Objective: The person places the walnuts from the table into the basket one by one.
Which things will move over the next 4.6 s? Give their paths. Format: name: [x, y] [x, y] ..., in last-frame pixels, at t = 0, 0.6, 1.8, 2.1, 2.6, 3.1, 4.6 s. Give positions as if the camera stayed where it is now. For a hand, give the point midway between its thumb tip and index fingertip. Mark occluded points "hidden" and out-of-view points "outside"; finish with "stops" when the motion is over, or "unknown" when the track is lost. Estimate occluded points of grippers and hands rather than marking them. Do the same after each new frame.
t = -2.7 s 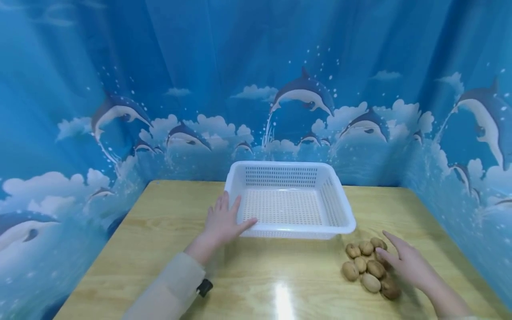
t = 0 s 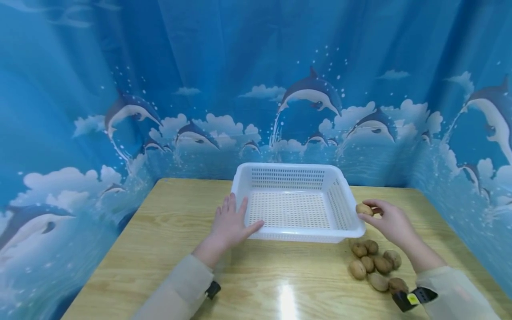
small tan walnut: [364, 211] [346, 205] [311, 181] [303, 181] [291, 176] [286, 176] [260, 193]
right hand: [359, 208] [343, 203] [307, 181] [299, 180] [286, 176] [283, 176] [266, 174]

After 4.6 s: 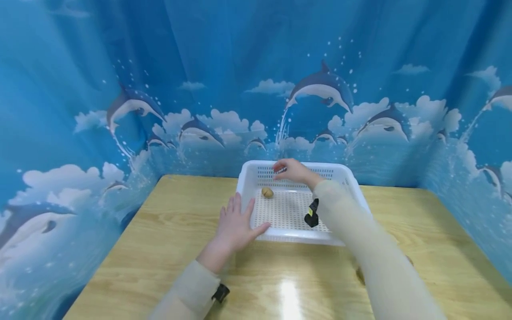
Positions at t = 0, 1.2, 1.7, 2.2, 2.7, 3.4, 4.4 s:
light brown walnut: hidden [404, 264] [404, 264] [404, 263] [409, 257] [404, 241] [373, 212]
right hand: [272, 173] [389, 217] [405, 248] [403, 257] [408, 252] [407, 236] [374, 207]

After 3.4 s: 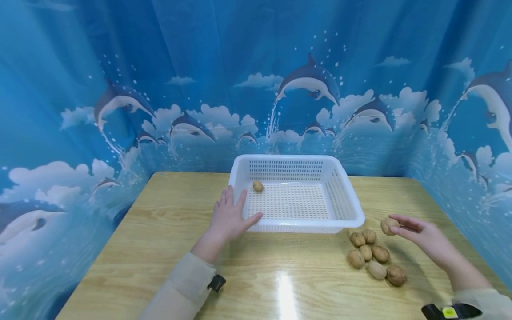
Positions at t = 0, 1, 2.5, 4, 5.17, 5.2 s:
light brown walnut: [390, 227] [360, 200] [302, 164] [277, 174] [267, 183] [267, 183]
right hand: [392, 222] [361, 195] [300, 160] [277, 172] [297, 159] [298, 159]

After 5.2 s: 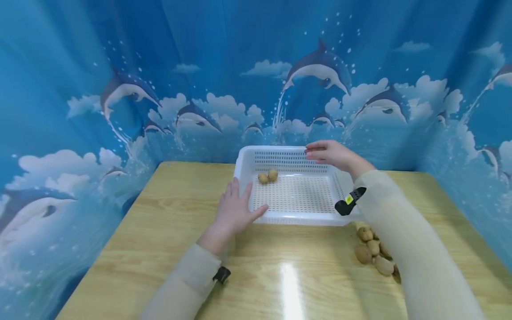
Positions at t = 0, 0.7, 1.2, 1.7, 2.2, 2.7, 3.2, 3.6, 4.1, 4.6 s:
dark brown walnut: [398, 274] [398, 274] [398, 274] [398, 274] [398, 274] [404, 275] [408, 252] [387, 229] [367, 209] [343, 190]
right hand: [305, 151] [335, 172] [371, 194] [401, 235] [407, 263] [403, 269] [409, 248] [391, 225] [370, 205] [347, 184]

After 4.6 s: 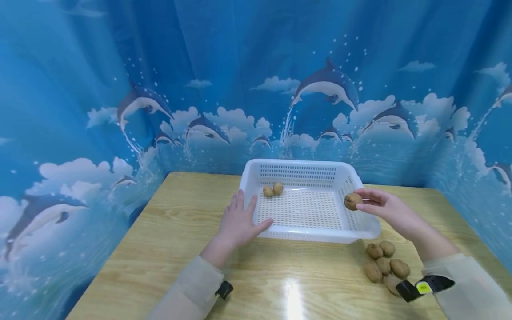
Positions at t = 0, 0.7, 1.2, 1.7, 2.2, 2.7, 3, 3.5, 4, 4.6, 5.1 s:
dark brown walnut: [353, 202] [331, 181] [318, 172] [307, 169] [300, 172] [294, 184] [294, 190] stops
right hand: [356, 197] [331, 178] [318, 170] [307, 166] [299, 172] [294, 184] [297, 178] [331, 170] [367, 193] [390, 232] [388, 245]

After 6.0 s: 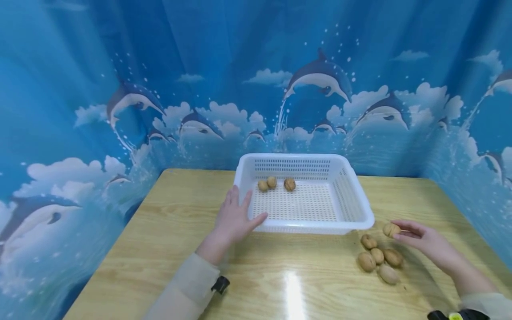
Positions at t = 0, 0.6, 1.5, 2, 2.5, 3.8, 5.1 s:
pale yellowish walnut: [391, 230] [397, 219] [358, 199] [338, 186] [327, 177] [305, 175] [305, 184]
right hand: [393, 228] [400, 218] [361, 197] [339, 182] [327, 173] [305, 174] [339, 172]

